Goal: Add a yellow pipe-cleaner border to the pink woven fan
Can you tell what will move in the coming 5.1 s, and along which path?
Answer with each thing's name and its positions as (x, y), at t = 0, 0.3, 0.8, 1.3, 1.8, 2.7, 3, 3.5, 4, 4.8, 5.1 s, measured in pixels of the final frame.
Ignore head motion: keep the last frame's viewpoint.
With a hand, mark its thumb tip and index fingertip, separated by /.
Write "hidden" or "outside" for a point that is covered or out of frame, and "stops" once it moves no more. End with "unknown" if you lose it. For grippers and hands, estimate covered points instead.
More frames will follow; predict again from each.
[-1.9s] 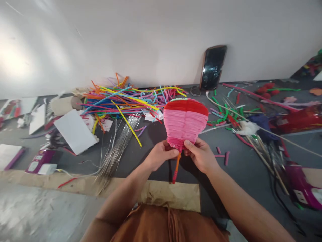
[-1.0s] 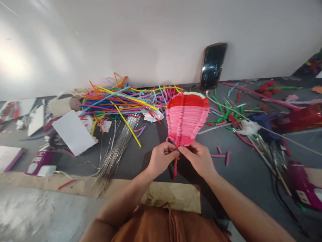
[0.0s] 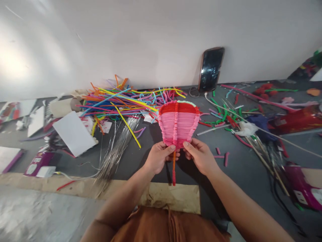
pink and red woven fan: (178, 125) (179, 123) (174, 123) (174, 130) (172, 132) (185, 129) (185, 129) (180, 133) (138, 130) (177, 129) (187, 128)
left hand: (176, 146)/(176, 147) (179, 147)/(176, 150) (178, 146)/(173, 150) (174, 156)/(168, 159) (169, 158)/(166, 161) (180, 156)/(173, 158) (180, 155)/(174, 159) (174, 163)/(175, 165) (144, 158)/(141, 161) (174, 160)/(177, 162) (181, 155)/(180, 160)
right hand: (185, 142)/(185, 147) (185, 141)/(186, 147) (184, 143)/(182, 145) (190, 142)/(185, 137) (194, 140)/(189, 135) (188, 141)/(188, 135) (190, 140)/(188, 135) (187, 144)/(185, 140) (216, 141)/(212, 136) (180, 150)/(176, 151) (184, 148)/(183, 150)

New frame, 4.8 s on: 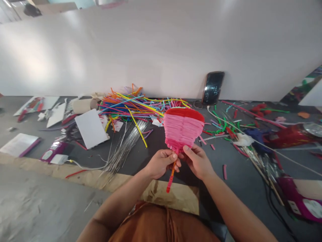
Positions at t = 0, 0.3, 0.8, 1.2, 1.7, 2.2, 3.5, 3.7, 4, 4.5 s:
pink and red woven fan: (183, 130) (190, 130) (192, 129) (188, 132) (186, 132) (183, 135) (180, 139) stops
left hand: (178, 155)/(180, 159) (184, 152)/(183, 159) (181, 149)/(182, 150) (176, 145)/(175, 149) (173, 141)/(171, 143) (171, 141)/(169, 143) (169, 137)/(167, 139) stops
right hand: (184, 148)/(180, 149) (187, 147)/(186, 150) (189, 146)/(190, 153) (188, 148)/(187, 152) (185, 151)/(185, 152) (192, 146)/(190, 141) (192, 144)/(190, 141) (192, 143)/(192, 140) (195, 140)/(193, 142) (194, 140)/(193, 141)

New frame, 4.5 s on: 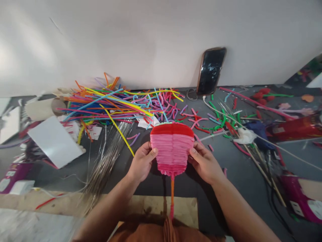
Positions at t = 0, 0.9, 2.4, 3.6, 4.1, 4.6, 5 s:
pink and red woven fan: (172, 149) (172, 145) (168, 140) (192, 134) (184, 130) (179, 140) (168, 142)
left hand: (159, 149)/(157, 149) (161, 153)/(160, 148) (161, 155)/(158, 150) (178, 175)/(173, 169) (177, 177)/(172, 172) (175, 167)/(175, 163) (167, 160)/(166, 160)
right hand: (190, 149)/(188, 148) (186, 155)/(184, 153) (182, 156)/(180, 162) (188, 155)/(186, 152) (181, 166)/(178, 162) (178, 172)/(178, 175) (183, 164)/(184, 155)

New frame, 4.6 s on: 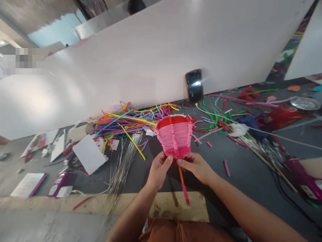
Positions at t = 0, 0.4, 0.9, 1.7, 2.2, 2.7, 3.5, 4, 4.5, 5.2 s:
pink and red woven fan: (175, 137) (169, 140) (174, 158) (175, 156) (174, 156) (174, 155) (175, 156) (173, 157) stops
left hand: (174, 157)/(176, 156) (168, 153)/(169, 155) (163, 179)/(166, 177) (169, 177)/(169, 179) (162, 172)/(164, 173) (159, 171)/(163, 172) (157, 168)/(163, 163) (158, 170)/(163, 166) (158, 171)/(164, 166) (131, 175)/(138, 165)
right hand: (177, 160)/(180, 166) (182, 156)/(182, 149) (179, 182)/(176, 178) (177, 177)/(176, 178) (168, 179)/(167, 178) (168, 176)/(167, 179) (169, 182)/(163, 172) (179, 169)/(170, 165) (194, 172)/(179, 168) (217, 138)/(212, 134)

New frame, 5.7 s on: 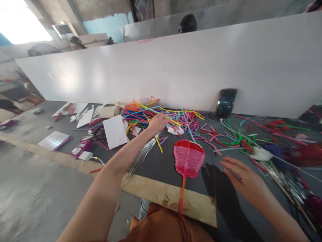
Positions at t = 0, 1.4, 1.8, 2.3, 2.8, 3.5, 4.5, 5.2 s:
pink and red woven fan: (188, 159) (188, 159) (188, 159) (188, 159) (189, 158) (194, 174) (195, 180) (198, 182)
yellow pipe cleaner: (149, 109) (222, 128) (226, 158) (220, 172) (206, 158) (227, 180) (186, 158) (191, 155)
left hand: (166, 122)/(170, 121) (176, 123)/(184, 115) (191, 150)/(198, 141) (181, 174)/(177, 156) (187, 188)/(180, 185) (171, 190)/(166, 192) (173, 175)/(175, 175) (175, 180)/(181, 173)
right hand: (226, 170)/(220, 164) (253, 141)/(249, 142) (265, 173)/(261, 174) (213, 169)/(210, 165) (223, 173)/(222, 175) (243, 180)/(238, 179) (183, 156)/(183, 159) (188, 153)/(185, 156)

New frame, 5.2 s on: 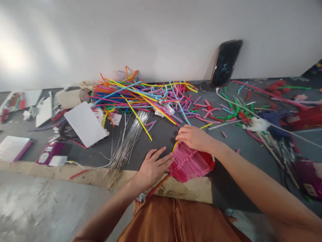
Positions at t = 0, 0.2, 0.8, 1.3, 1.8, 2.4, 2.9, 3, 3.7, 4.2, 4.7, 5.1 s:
yellow pipe cleaner: (183, 137) (185, 136) (188, 135) (188, 135) (185, 138) (188, 136) (190, 136) (190, 136) (195, 137) (195, 137) (194, 137) (193, 139)
left hand: (168, 169)/(174, 160) (168, 169)/(174, 159) (167, 166)/(175, 159) (172, 166)/(176, 161) (178, 153)/(185, 147) (177, 155)/(183, 149) (183, 151)/(187, 144) (184, 148)/(188, 142) (189, 145)/(190, 136) (189, 145)/(192, 137) (185, 141)/(191, 135) (183, 139)/(187, 137)
right hand: (179, 138)/(176, 141) (185, 135)/(181, 137) (191, 132)/(188, 136) (190, 133)/(187, 136) (191, 134)/(186, 137) (196, 133)/(192, 135) (201, 138)/(199, 140) (201, 139)/(199, 141) (217, 153)/(208, 149) (216, 155)/(208, 152) stops

